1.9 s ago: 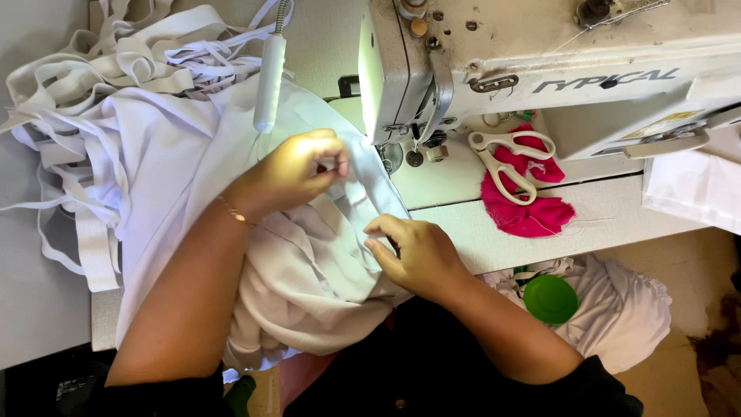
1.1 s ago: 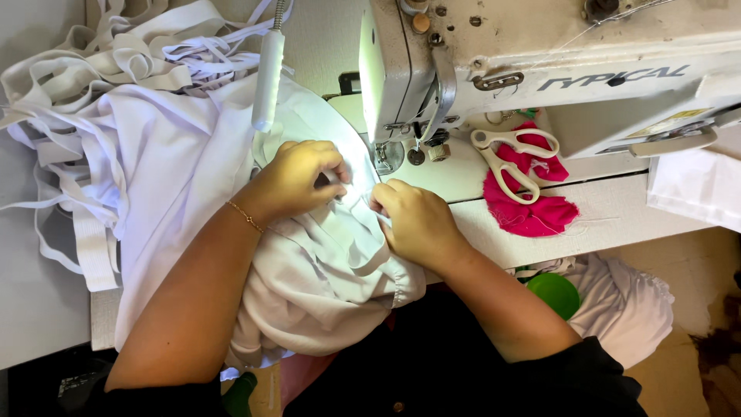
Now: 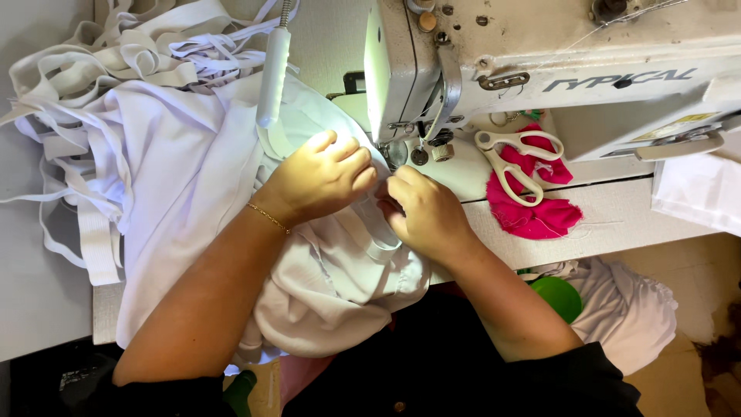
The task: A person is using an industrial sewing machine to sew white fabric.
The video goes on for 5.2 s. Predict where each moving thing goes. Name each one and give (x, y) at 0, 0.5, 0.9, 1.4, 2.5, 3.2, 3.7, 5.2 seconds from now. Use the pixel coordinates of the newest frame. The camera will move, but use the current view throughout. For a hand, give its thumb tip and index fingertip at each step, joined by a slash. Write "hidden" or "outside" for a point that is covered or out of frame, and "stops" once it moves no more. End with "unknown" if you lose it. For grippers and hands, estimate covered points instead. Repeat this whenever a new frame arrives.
left hand: (368, 168)/(360, 174) (368, 172)/(359, 179) (356, 189)/(359, 170) (362, 185)/(352, 187) (360, 212)/(370, 185) (358, 172)/(356, 176) (356, 189)/(361, 179) (364, 195)/(358, 181)
right hand: (384, 206)/(394, 203) (384, 216)/(388, 207) (381, 211)/(381, 195) (395, 183)/(395, 180) (384, 189)/(382, 191) (385, 214)/(384, 202) (396, 221)/(397, 207) (370, 212)/(378, 171)

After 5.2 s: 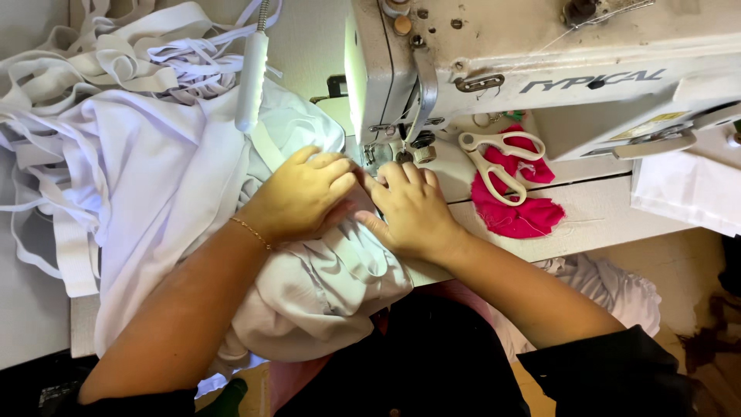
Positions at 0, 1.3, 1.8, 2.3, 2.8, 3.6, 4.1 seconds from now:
left hand: (350, 199)/(344, 186) (323, 153)/(326, 134) (326, 191)/(345, 177) (321, 195)/(338, 184) (340, 191)/(335, 184) (340, 194)/(340, 181) (336, 192)/(338, 191)
right hand: (356, 216)/(364, 176) (374, 230)/(357, 219) (371, 230)/(364, 213) (378, 200)/(372, 192) (384, 191)/(379, 186) (370, 186)/(374, 201) (387, 201)/(381, 198)

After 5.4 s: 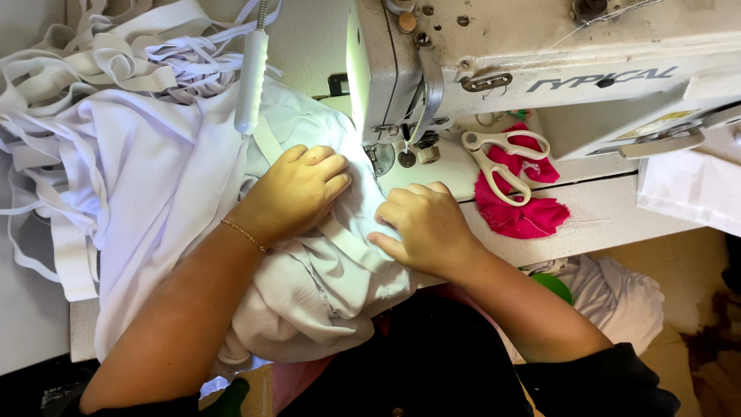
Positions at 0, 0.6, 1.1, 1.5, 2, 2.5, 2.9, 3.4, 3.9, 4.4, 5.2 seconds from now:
white fabric garment: (241, 225) (240, 231) (239, 229) (240, 226) (248, 222) (251, 221) (250, 221) (251, 222) (255, 221) (254, 220) (261, 230)
left hand: (331, 194)/(340, 185) (335, 190)/(340, 184) (335, 191)/(339, 179) (333, 188)/(333, 163) (347, 161)/(351, 139) (353, 163)/(358, 141) (352, 165)/(354, 145) (362, 166)/(358, 142) (375, 174)/(362, 130) (376, 177)/(360, 127) (302, 204)/(290, 155)
right hand: (370, 229)/(385, 225) (366, 245)/(375, 231) (360, 234)/(356, 202) (362, 232)/(352, 196) (370, 211)/(369, 175) (373, 207)/(375, 170) (372, 210)/(372, 168) (377, 211)/(373, 169) (397, 243)/(385, 186) (396, 241)/(385, 183) (409, 220)/(417, 214)

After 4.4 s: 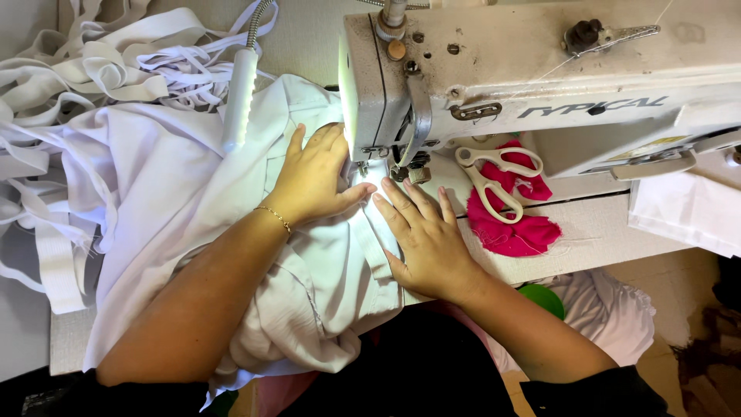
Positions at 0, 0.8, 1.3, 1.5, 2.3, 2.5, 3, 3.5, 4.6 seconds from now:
white fabric garment: (243, 232) (249, 243) (237, 233) (225, 227) (223, 225) (218, 220) (211, 239) (198, 235) (202, 236)
left hand: (369, 189)/(354, 138) (292, 216)/(282, 167) (204, 312)/(174, 275) (98, 217)/(101, 193) (233, 296)/(195, 276) (160, 270)/(173, 257) (261, 357)/(270, 250) (355, 261)/(355, 247) (391, 290)/(391, 295)
right hand: (387, 254)/(377, 196) (400, 234)/(409, 227) (377, 327)/(346, 297) (386, 305)/(371, 293) (401, 398)/(417, 385) (389, 385)/(389, 343) (377, 395)/(386, 376) (385, 276)/(390, 247) (402, 268)/(407, 277)

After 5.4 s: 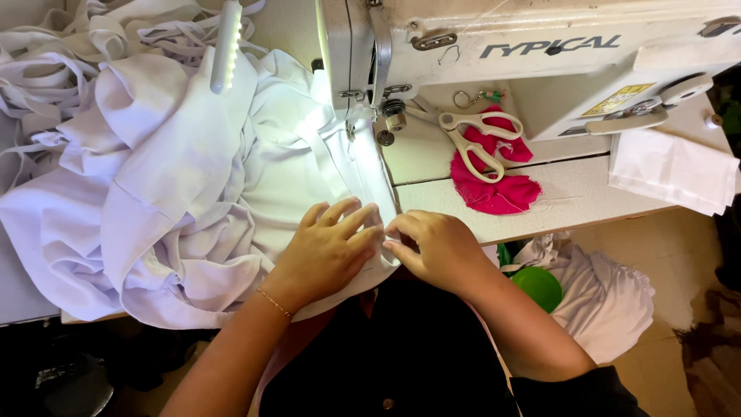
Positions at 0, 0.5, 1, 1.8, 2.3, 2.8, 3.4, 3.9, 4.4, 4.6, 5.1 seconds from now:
white fabric garment: (203, 191) (205, 193) (201, 192) (197, 187) (197, 183) (188, 183) (200, 175) (202, 184) (209, 183) stops
left hand: (371, 249)/(376, 230) (359, 251)/(367, 231) (361, 258)/(368, 232) (354, 227)/(364, 198) (348, 195)/(355, 170) (328, 192)/(329, 150) (250, 203)/(241, 182) (316, 212)/(334, 168) (382, 254)/(375, 243) (377, 233)/(370, 233) (403, 271)/(393, 278)
right hand: (391, 244)/(394, 237) (385, 259)/(379, 243) (385, 266)/(368, 221) (376, 231)/(366, 189) (367, 199)/(360, 161) (365, 196)/(364, 162) (373, 265)/(381, 259) (380, 298)/(398, 293) (413, 218)/(421, 207) (424, 216)/(429, 214) (405, 234)/(410, 238)

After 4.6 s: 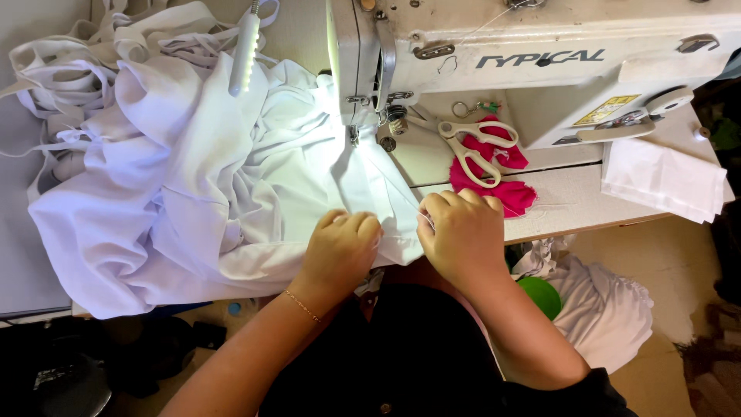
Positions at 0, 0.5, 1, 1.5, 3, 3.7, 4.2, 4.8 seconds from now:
white fabric garment: (220, 185) (221, 186) (218, 187) (219, 188) (218, 188) (213, 182) (204, 178) (214, 186)
left hand: (380, 235)/(373, 235) (405, 271)/(395, 278) (370, 246)/(373, 212) (366, 249)/(364, 229) (360, 260)/(371, 240) (348, 217)/(366, 191) (344, 187)/(356, 162) (338, 263)/(327, 263)
right hand: (425, 219)/(429, 217) (406, 236)/(411, 239) (390, 258)/(398, 255) (377, 246)/(378, 236) (402, 258)/(377, 238) (399, 223)/(367, 197) (393, 195)/(364, 167) (355, 237)/(345, 216)

